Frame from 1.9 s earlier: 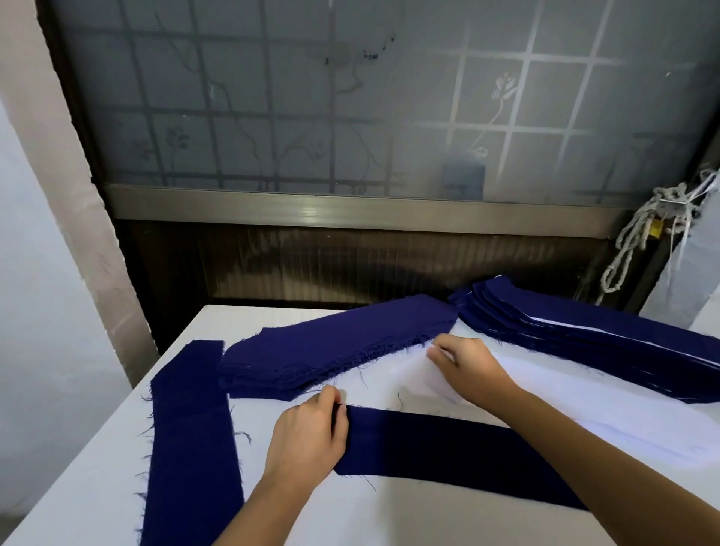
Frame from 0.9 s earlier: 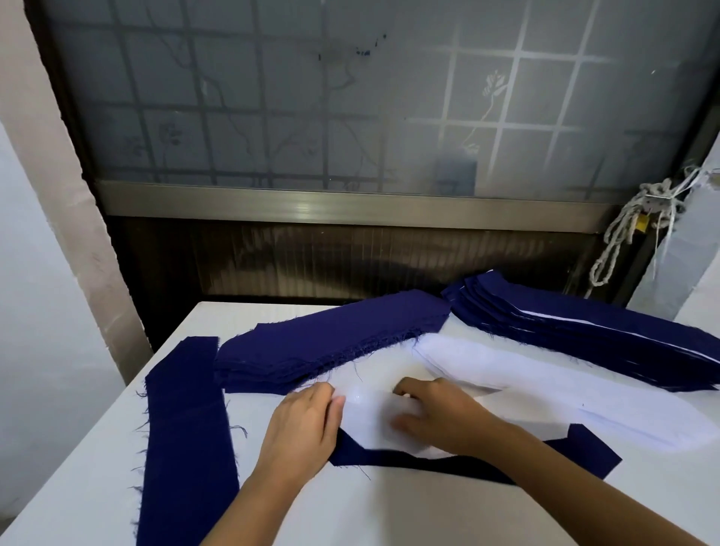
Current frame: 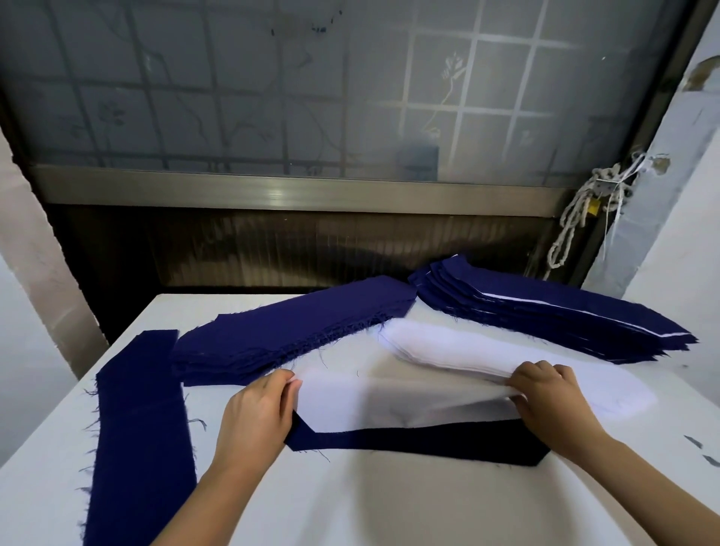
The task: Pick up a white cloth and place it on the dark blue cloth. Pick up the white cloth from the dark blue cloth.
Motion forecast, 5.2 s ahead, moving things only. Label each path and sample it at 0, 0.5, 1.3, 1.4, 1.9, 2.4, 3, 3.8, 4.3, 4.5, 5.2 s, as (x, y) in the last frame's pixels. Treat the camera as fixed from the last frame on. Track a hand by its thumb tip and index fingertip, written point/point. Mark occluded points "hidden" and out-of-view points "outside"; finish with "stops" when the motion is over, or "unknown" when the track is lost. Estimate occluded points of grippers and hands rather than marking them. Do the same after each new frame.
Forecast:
thin white cloth strip: (416, 401) (418, 392) (412, 417) (414, 416) (413, 418) (411, 418) (413, 417) (424, 425) stops
thin white cloth strip: (512, 356) (512, 356) (512, 356) (512, 356) (512, 356) (512, 356) (512, 356) (512, 356) (508, 361) (509, 359) (494, 373)
left hand: (290, 381)/(285, 389) (272, 381)/(274, 397) (276, 394)/(273, 409) (281, 390)/(273, 407) (273, 401)/(275, 412) (275, 394)/(279, 387) (274, 393)/(278, 383) (300, 394)/(290, 408) (298, 391)/(291, 403) (297, 391)/(291, 405) (294, 379)/(286, 411)
right hand: (520, 407)/(511, 396) (539, 383)/(576, 408) (538, 416)/(561, 438) (537, 411)/(560, 436) (546, 422)/(565, 440) (553, 419)/(559, 429) (559, 421)/(556, 417) (426, 332)/(426, 332) (440, 340)/(431, 339) (445, 336)/(439, 342) (380, 361)/(376, 366)

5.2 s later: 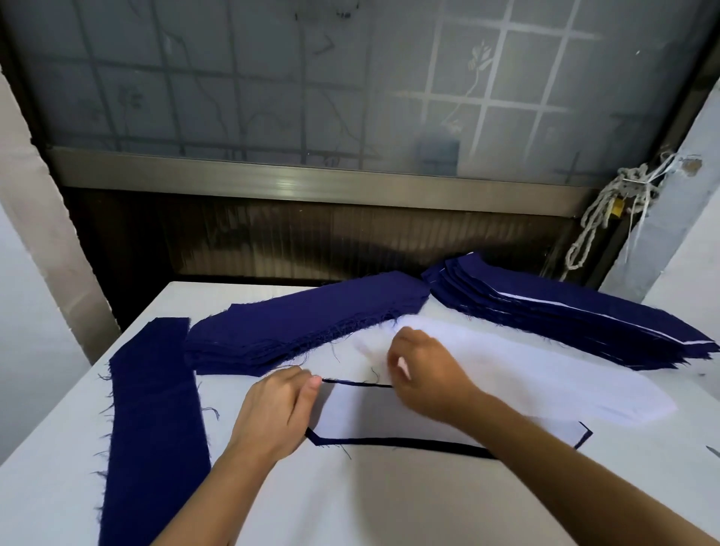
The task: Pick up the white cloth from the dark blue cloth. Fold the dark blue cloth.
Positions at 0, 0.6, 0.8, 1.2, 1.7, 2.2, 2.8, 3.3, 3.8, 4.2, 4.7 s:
thin white cloth strip: (518, 375) (452, 408) (447, 402) (438, 401) (437, 407) (434, 418) stops
dark blue cloth strip: (308, 313) (308, 313) (308, 313) (308, 313) (308, 313) (308, 313) (308, 313) (308, 313) (321, 311) (330, 308) (332, 307)
left hand: (310, 372)/(300, 404) (314, 378)/(310, 389) (309, 378)/(298, 394) (303, 379)/(290, 400) (298, 377)/(284, 403) (299, 375)/(286, 401) (296, 386)/(286, 402) (280, 362)/(274, 364) (239, 323)/(234, 327) (248, 326)/(248, 326) (252, 319)/(249, 299)
right hand: (396, 357)/(392, 362) (363, 393)/(350, 357) (406, 382)/(391, 356) (534, 415)/(515, 390) (581, 407)/(582, 384) (585, 433)/(576, 409) (581, 440)/(578, 413) (583, 436)/(581, 428) (582, 439)/(584, 439) stops

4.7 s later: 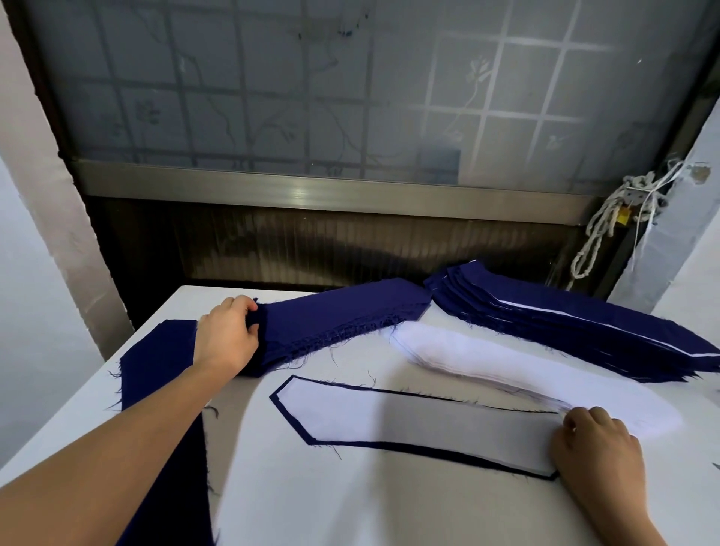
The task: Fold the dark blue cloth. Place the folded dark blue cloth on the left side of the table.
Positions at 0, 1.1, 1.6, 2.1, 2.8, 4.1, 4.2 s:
dark blue cloth strip: (332, 312) (430, 332) (404, 375) (430, 414) (426, 426) stops
left hand: (253, 322)/(251, 303) (355, 399)/(360, 402) (282, 343)/(286, 343) (288, 360)/(290, 364) (286, 386)/(284, 390) (314, 397)/(303, 360) (313, 396)/(302, 370)
right hand: (577, 448)/(578, 448) (405, 398)/(398, 390) (538, 396)/(528, 389) (566, 410)/(577, 433) (562, 425)/(577, 442) (558, 437)/(571, 450) (558, 436)/(573, 450)

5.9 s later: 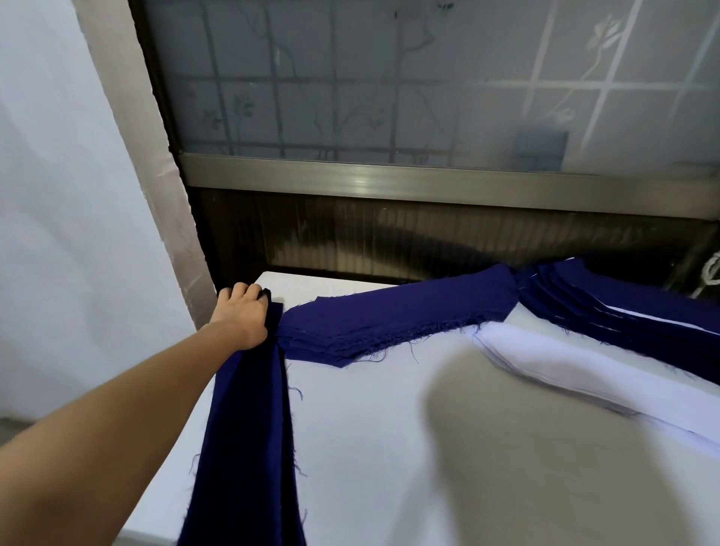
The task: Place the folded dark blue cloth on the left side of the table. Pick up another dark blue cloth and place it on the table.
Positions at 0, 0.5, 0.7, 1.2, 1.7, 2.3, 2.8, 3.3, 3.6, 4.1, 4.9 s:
dark blue cloth strip: hidden hidden hidden (254, 412) (271, 412) stops
dark blue cloth strip: (399, 308) (399, 308) (399, 308) (399, 308) (410, 305) (420, 302) (456, 306) (519, 389) (534, 388) (479, 412) (478, 422)

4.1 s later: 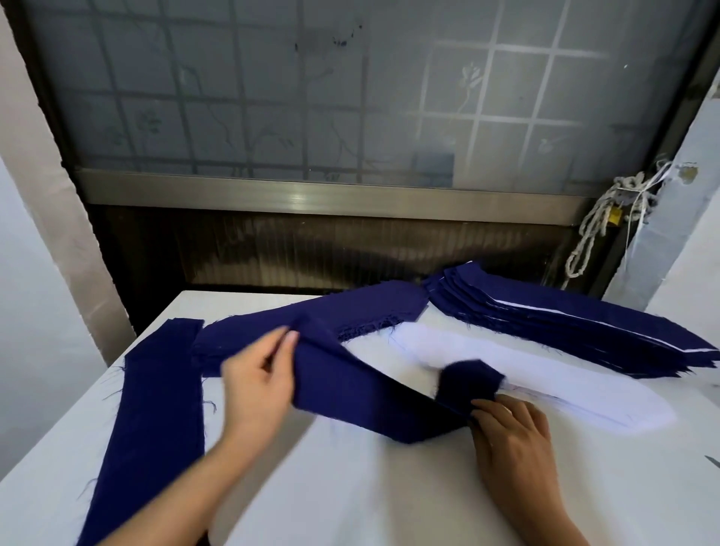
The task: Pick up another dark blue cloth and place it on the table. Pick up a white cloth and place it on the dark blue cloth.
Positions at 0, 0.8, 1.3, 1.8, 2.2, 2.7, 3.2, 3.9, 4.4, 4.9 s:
dark blue cloth strip: (382, 402) (387, 412) (392, 418) (392, 418) (409, 414) (411, 413) (425, 411) (425, 403) stops
left hand: (292, 332)/(302, 331) (253, 367)/(252, 391) (259, 370)/(253, 394) (266, 373)/(256, 392) (271, 372)/(266, 390) (289, 373)/(269, 381) (313, 383)/(292, 395) (311, 380)/(291, 397) (310, 378)/(291, 397) (306, 371)/(295, 394)
right hand: (479, 423)/(474, 417) (565, 396)/(569, 400) (490, 409)/(521, 427) (506, 410)/(537, 453) (536, 423)/(550, 397) (545, 423)/(549, 412) (560, 445)/(559, 411) (448, 349)/(443, 348) (451, 343)/(449, 347) (463, 347)/(452, 349)

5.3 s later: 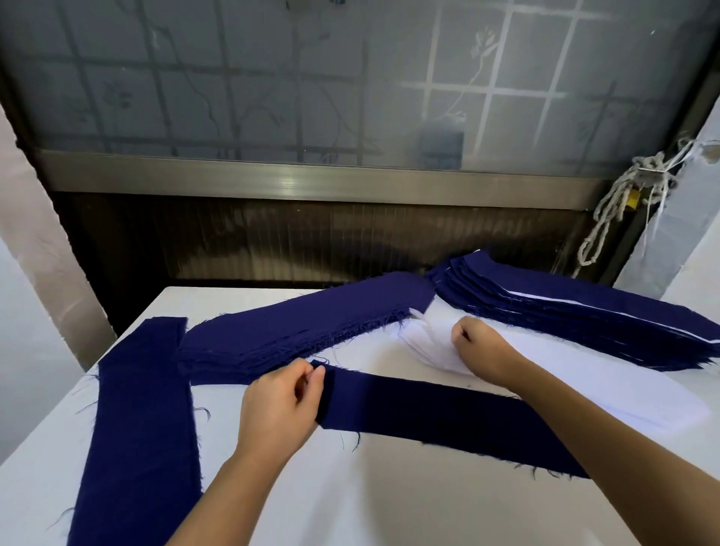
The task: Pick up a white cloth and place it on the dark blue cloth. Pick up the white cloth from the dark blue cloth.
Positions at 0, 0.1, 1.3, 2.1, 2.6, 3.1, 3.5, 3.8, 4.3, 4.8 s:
thin white cloth strip: (551, 369) (545, 372) (438, 399) (447, 415) (448, 415) (448, 414) (451, 417) stops
left hand: (318, 367)/(311, 393) (321, 363)/(325, 390) (313, 367)/(313, 387) (316, 377)/(290, 397) (318, 383)/(300, 399) (318, 375)/(299, 395) (302, 375)/(296, 368) (304, 374)/(304, 376) (310, 379)/(310, 387) (313, 379)/(311, 388)
right hand: (462, 336)/(456, 343) (440, 344)/(437, 352) (517, 414)/(504, 401) (575, 423)/(590, 442) (582, 432)/(605, 451) (590, 437)/(610, 458) (602, 447)/(613, 424) (621, 442)/(621, 417) (540, 382)/(533, 375) (456, 341)/(450, 343)

